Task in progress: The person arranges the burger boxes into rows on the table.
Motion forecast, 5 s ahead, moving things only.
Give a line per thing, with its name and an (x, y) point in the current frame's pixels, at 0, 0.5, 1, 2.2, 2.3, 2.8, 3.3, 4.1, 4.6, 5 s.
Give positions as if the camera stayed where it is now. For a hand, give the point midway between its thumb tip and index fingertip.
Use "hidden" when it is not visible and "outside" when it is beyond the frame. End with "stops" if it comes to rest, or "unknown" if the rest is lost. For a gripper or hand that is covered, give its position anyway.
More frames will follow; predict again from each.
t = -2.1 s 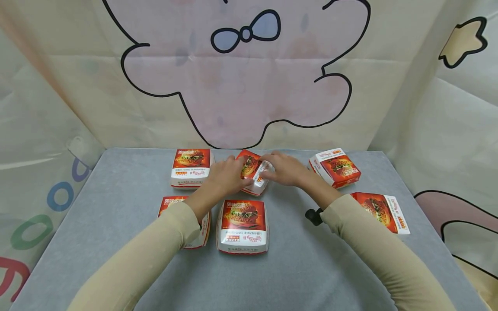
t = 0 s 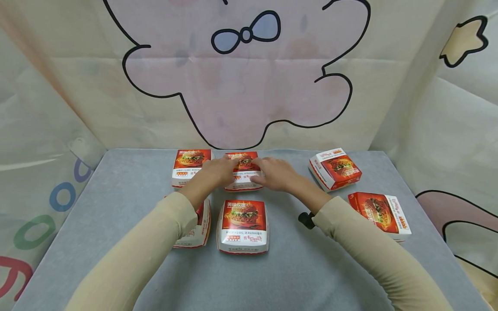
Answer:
red and white burger box: (335, 169) (335, 169) (335, 169) (333, 171) (331, 171) (318, 173) (305, 173) (299, 175) stops
left hand: (240, 169) (241, 169) (251, 164) (286, 151) (287, 152) (293, 156) (294, 162) (293, 174) (291, 181) (290, 184)
right hand: (253, 172) (254, 172) (273, 157) (337, 155) (335, 157) (321, 158) (307, 158) (301, 160) (308, 168) (306, 168)

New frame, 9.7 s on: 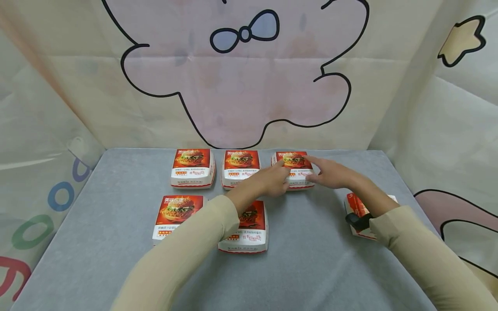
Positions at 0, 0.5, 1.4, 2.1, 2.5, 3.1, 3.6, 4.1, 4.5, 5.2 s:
red and white burger box: (374, 217) (374, 217) (373, 216) (359, 218) (348, 219) (336, 220) (329, 219) (326, 222) (324, 223) (319, 223)
left hand: (293, 181) (308, 178) (319, 202) (327, 214) (330, 224) (335, 238) (330, 243) (324, 240) (319, 236) (315, 233)
right hand: (310, 166) (350, 165) (375, 193) (359, 197) (347, 198) (335, 199) (327, 199) stops

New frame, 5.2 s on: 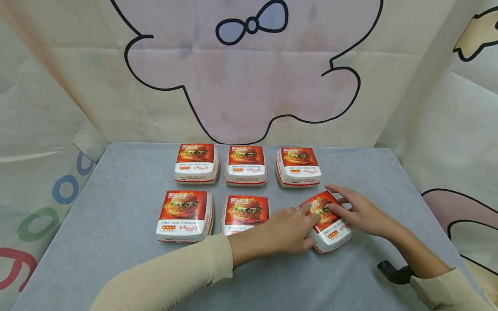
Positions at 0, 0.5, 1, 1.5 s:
red and white burger box: (325, 222) (321, 222) (317, 222) (315, 221)
left hand: (321, 232) (315, 223) (310, 217) unknown

